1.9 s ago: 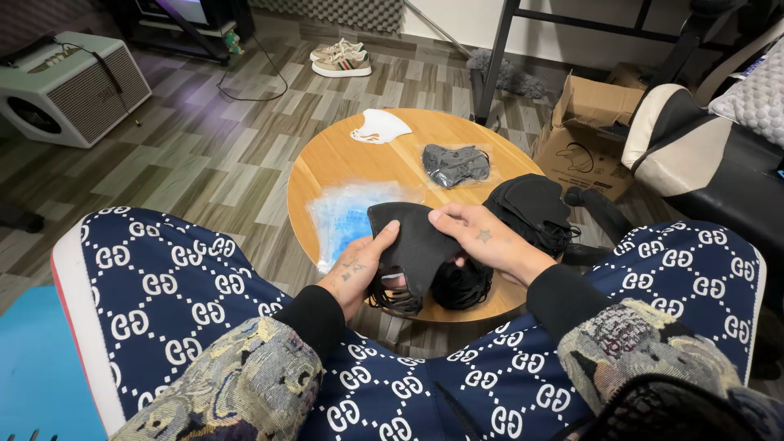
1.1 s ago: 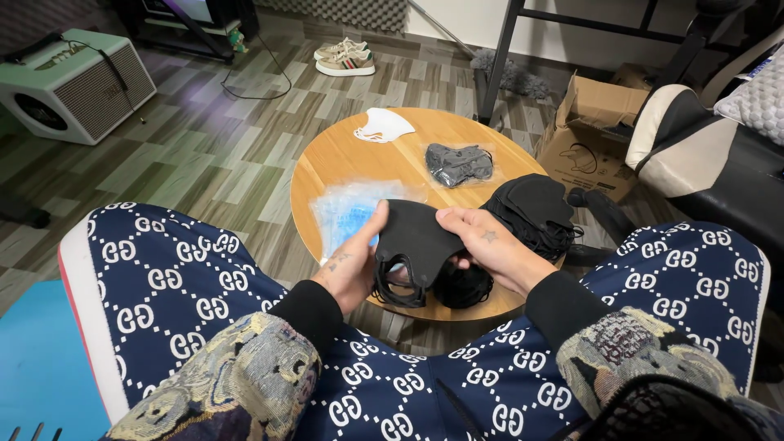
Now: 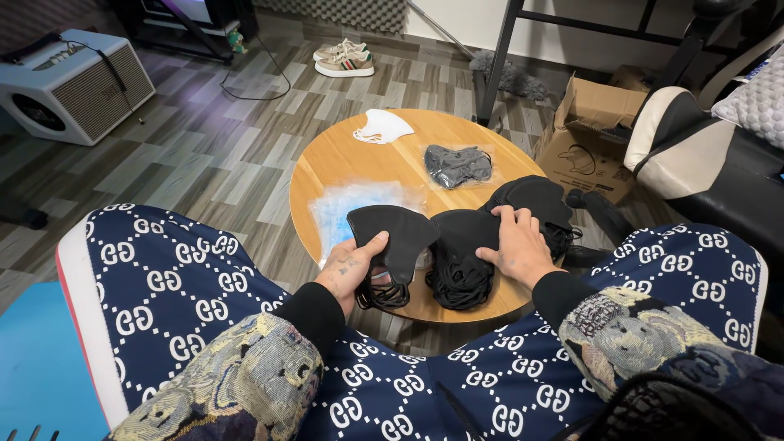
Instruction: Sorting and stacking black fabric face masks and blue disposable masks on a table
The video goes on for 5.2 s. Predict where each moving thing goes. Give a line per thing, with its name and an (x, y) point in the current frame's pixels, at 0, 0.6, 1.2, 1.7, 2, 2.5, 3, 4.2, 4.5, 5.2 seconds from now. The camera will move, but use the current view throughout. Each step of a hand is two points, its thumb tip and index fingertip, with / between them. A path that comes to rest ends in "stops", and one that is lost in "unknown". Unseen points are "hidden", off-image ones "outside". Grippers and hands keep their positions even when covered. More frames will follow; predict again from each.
stack of black fabric masks: (392, 243) (393, 242) (389, 249) (399, 251) (407, 249) (420, 251) (413, 252) (398, 252) stops
black fabric mask: (461, 235) (472, 234) (410, 246) (413, 243) (414, 243) hidden hidden hidden hidden hidden
black fabric mask: hidden hidden hidden hidden hidden hidden hidden (462, 232) (462, 232) (485, 224)
left hand: (389, 232)/(390, 244) (391, 232)/(392, 246) (402, 235)/(402, 245) (412, 243)/(408, 251) (393, 203)/(413, 232) (406, 206)/(407, 232) (379, 205)/(394, 203) (395, 239)/(392, 250) stops
right hand: (480, 253)/(496, 214) (505, 218)/(501, 211) (441, 233)/(428, 233) (440, 228)/(446, 224) (442, 231)/(448, 226) (435, 224)/(428, 228) (433, 229)/(418, 237) (477, 253)/(493, 214) (485, 242)/(499, 214) (518, 204)/(511, 197)

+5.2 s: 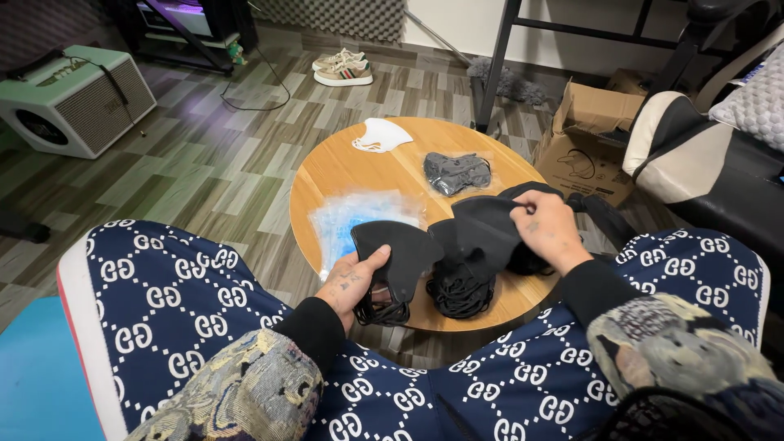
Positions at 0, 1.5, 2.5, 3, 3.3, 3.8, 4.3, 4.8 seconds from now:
stack of black fabric masks: (396, 258) (407, 261) (413, 258) (399, 257) stops
black fabric mask: (485, 230) (415, 254) hidden hidden hidden hidden hidden hidden
black fabric mask: hidden hidden hidden hidden (458, 240) (458, 240) (468, 240) (498, 235)
left hand: (397, 246)/(393, 256) (404, 232)/(409, 254) (379, 204)/(389, 209) (400, 247)/(396, 259) stops
right hand: (518, 210)/(511, 203) (428, 234)/(435, 229) (430, 230)/(422, 244) (447, 223)/(445, 226) (473, 256)/(480, 223) (473, 258)/(490, 219) (493, 232)/(496, 222) (520, 209)/(514, 211)

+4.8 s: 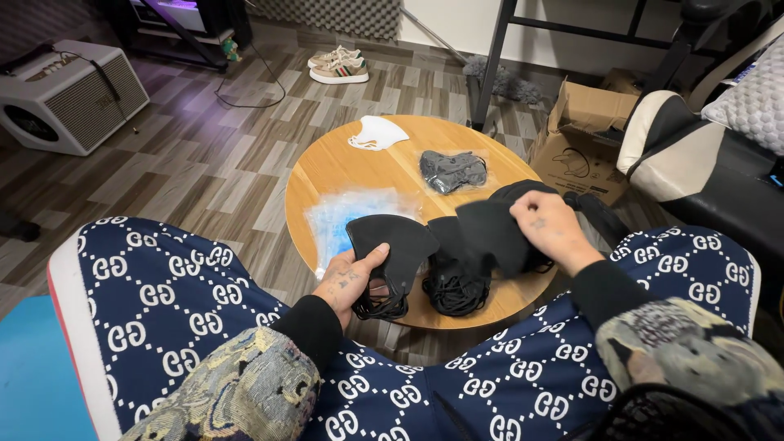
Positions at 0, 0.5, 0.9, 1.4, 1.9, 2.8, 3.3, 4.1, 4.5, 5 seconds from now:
stack of black fabric masks: (391, 255) (393, 258) (398, 259) (409, 259) (418, 258) (393, 253) (401, 251) (389, 245) (392, 255) (400, 256)
black fabric mask: (494, 233) (411, 251) (411, 249) (416, 253) hidden hidden hidden hidden hidden hidden
black fabric mask: hidden hidden hidden hidden hidden (454, 240) (454, 240) (467, 261) (409, 249) (412, 248)
left hand: (394, 245)/(388, 254) (406, 243)/(405, 257) (409, 253)/(408, 260) (404, 234)/(414, 259) (379, 214)/(390, 207) (392, 243)/(387, 253) (401, 242)/(395, 250) (394, 237)/(391, 245) (400, 238)/(399, 252) (409, 238)/(410, 253)
right hand: (516, 207)/(509, 209) (443, 236)/(442, 228) (433, 232)/(436, 230) (431, 230)/(435, 226) (430, 224)/(427, 246) (453, 227)/(461, 215) (469, 254)/(479, 217) (477, 224)/(469, 228) (438, 239)/(440, 230) (433, 232)/(438, 227)

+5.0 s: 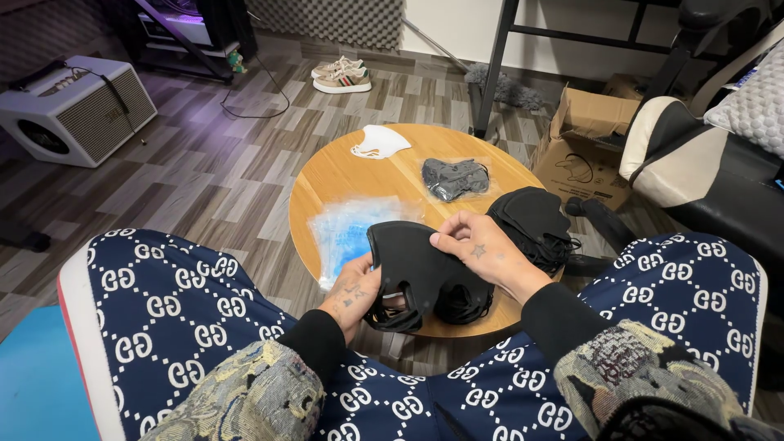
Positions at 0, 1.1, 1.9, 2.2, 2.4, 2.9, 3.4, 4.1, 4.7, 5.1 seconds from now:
stack of black fabric masks: (402, 267) (413, 268) (392, 260) (388, 260) (390, 260) (391, 261) (384, 260) (412, 270) stops
black fabric mask: hidden hidden (457, 251) (457, 251) (457, 251) (474, 245) (426, 275) (421, 262) hidden hidden
left hand: (411, 249)/(412, 264) (377, 226)/(391, 221) (397, 250)/(387, 258) (394, 251)/(387, 265) (396, 254)/(389, 263) (395, 255)/(390, 265) (405, 257)/(397, 267) (412, 219)/(408, 255) (391, 215)/(386, 228) (387, 226)/(391, 215)
right hand: (435, 241)/(440, 237) (426, 239)/(417, 257) (449, 219)/(449, 231) (472, 259)/(483, 230) (475, 263)/(484, 232) (493, 226)/(494, 221) (435, 249)/(432, 250) (434, 242)/(437, 239) (429, 231)/(427, 253) (428, 235)/(417, 252)

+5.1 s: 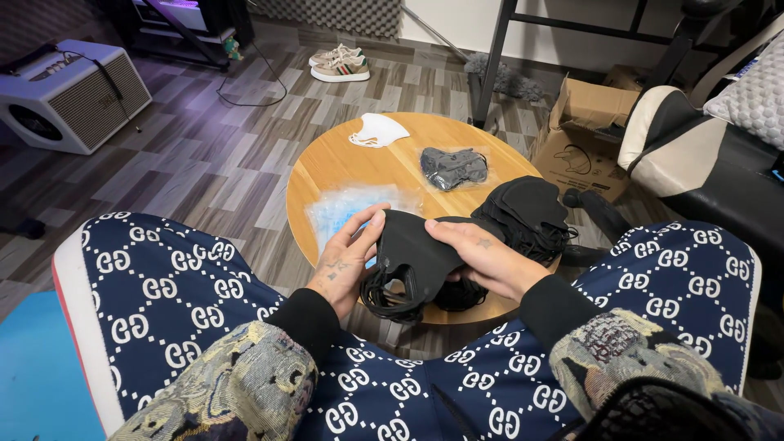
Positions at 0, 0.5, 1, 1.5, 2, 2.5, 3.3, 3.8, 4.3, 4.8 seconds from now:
stack of black fabric masks: (414, 255) (421, 253) (438, 243) (438, 245) (440, 247) (454, 216) (439, 245) (428, 266) (430, 249) (419, 235)
clear plastic bag: hidden hidden (363, 235) (363, 235) (363, 235) (375, 235) (420, 241) (420, 263) (413, 249) (414, 237)
left hand: (385, 215)/(389, 204) (405, 234)/(396, 231) (348, 226)/(328, 225) (340, 237)/(332, 247) (365, 230)/(350, 219) (382, 213)/(375, 218) (415, 241)/(410, 234) (433, 238)/(436, 222) (399, 228)/(392, 230) (414, 215)/(396, 217)
right hand: (426, 225)/(415, 242) (438, 207)/(432, 223) (441, 229)/(443, 231) (441, 231)/(442, 236) (442, 235)/(442, 239) (457, 206)/(462, 199) (432, 244)/(444, 233) (437, 255)/(437, 251) (448, 246)/(439, 234) (455, 217)/(445, 220)

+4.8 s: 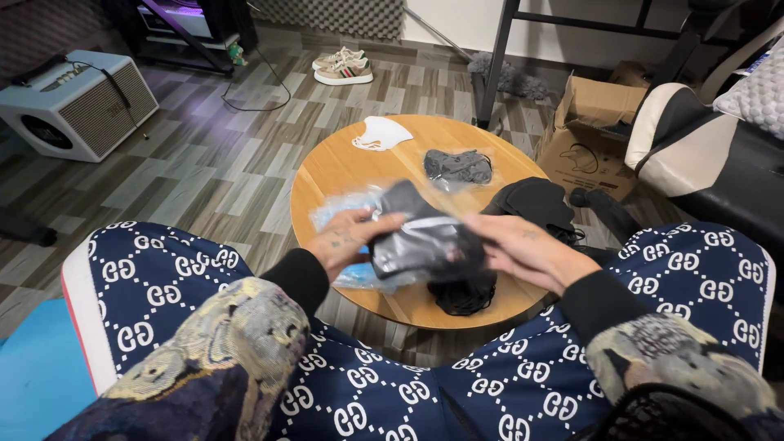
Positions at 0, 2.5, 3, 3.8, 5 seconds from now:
left hand: (417, 219)/(399, 220) (414, 234)/(418, 235) (412, 239)/(415, 243) (388, 255)/(397, 260) (422, 239)/(415, 238)
right hand: (459, 220)/(449, 223) outside unknown

